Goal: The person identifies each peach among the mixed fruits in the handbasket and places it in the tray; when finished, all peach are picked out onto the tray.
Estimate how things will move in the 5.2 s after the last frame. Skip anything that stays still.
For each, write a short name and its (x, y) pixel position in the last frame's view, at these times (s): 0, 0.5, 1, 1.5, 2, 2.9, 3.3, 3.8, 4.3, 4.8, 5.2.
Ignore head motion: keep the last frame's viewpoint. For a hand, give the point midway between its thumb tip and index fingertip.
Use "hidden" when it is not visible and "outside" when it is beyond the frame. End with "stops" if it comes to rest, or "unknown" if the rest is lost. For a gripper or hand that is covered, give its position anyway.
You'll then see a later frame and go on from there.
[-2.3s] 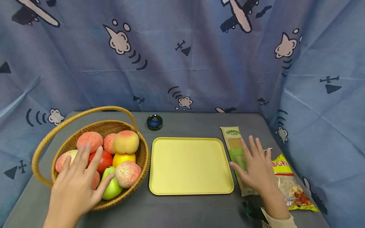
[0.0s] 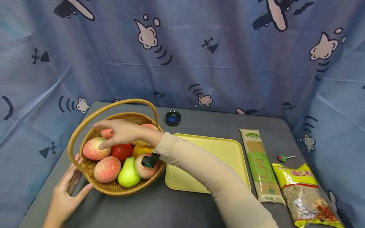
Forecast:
speckled pink peach: (96, 149) (96, 150) (95, 149) (99, 143) (145, 137) (186, 137) (183, 138) stops
right hand: (102, 138) (98, 148) (99, 148) (104, 142) (153, 136) (194, 135) (191, 137) (192, 138) (188, 130) (152, 134) (121, 144)

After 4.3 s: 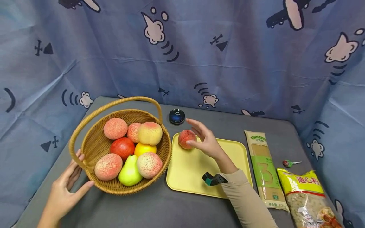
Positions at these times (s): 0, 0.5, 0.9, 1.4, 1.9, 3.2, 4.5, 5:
speckled pink peach: (108, 167) (108, 167) (108, 167) (108, 167) (108, 167) (108, 155) (208, 141) (211, 142)
right hand: (193, 130) (156, 134) (123, 144) (106, 155) (113, 167) (113, 153) (214, 138) (218, 139)

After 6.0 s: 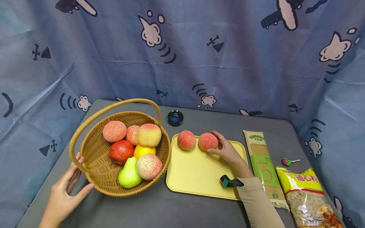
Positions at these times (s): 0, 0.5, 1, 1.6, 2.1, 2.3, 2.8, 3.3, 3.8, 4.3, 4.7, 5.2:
speckled pink peach: (115, 131) (115, 131) (115, 131) (115, 131) (115, 131) (115, 131) (114, 132) (114, 132) (112, 135) (112, 135) (106, 132) (107, 130)
right hand: (215, 139) (211, 134) (183, 134) (142, 129) (127, 124) (122, 123) (120, 127) (121, 130) (122, 132) (119, 134) (114, 131) (115, 128)

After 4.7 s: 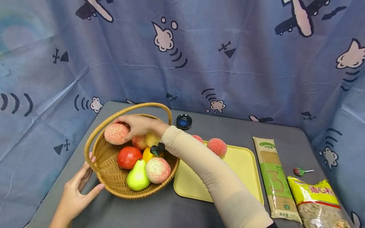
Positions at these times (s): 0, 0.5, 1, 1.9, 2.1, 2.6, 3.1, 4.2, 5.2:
speckled pink peach: (117, 134) (119, 131) (133, 134) (210, 137) (223, 145) (241, 151) (245, 153) stops
right hand: (125, 133) (126, 130) (140, 132) (216, 136) (230, 143) (249, 150) (252, 151) (250, 145) (186, 154)

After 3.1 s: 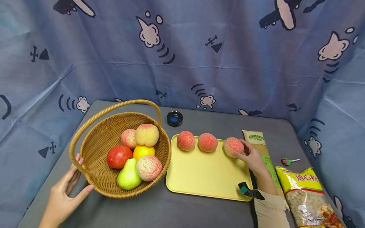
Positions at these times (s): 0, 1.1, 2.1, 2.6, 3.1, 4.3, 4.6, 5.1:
speckled pale pink peach: (149, 168) (149, 168) (149, 168) (149, 168) (149, 168) (149, 169) (148, 166) (146, 156)
right hand: (241, 145) (239, 139) (176, 151) (155, 157) (153, 165) (155, 167) (152, 165) (152, 155)

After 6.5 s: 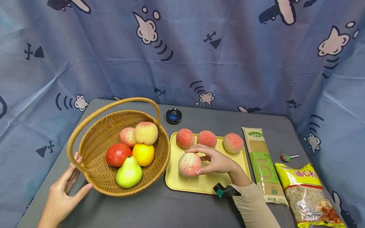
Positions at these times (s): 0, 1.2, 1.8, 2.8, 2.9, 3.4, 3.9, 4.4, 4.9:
speckled pale pink peach: (190, 165) (185, 170) stops
right hand: (197, 162) (189, 164) (188, 163) (182, 141) (177, 139) (158, 131) (153, 130) (150, 130) (149, 129)

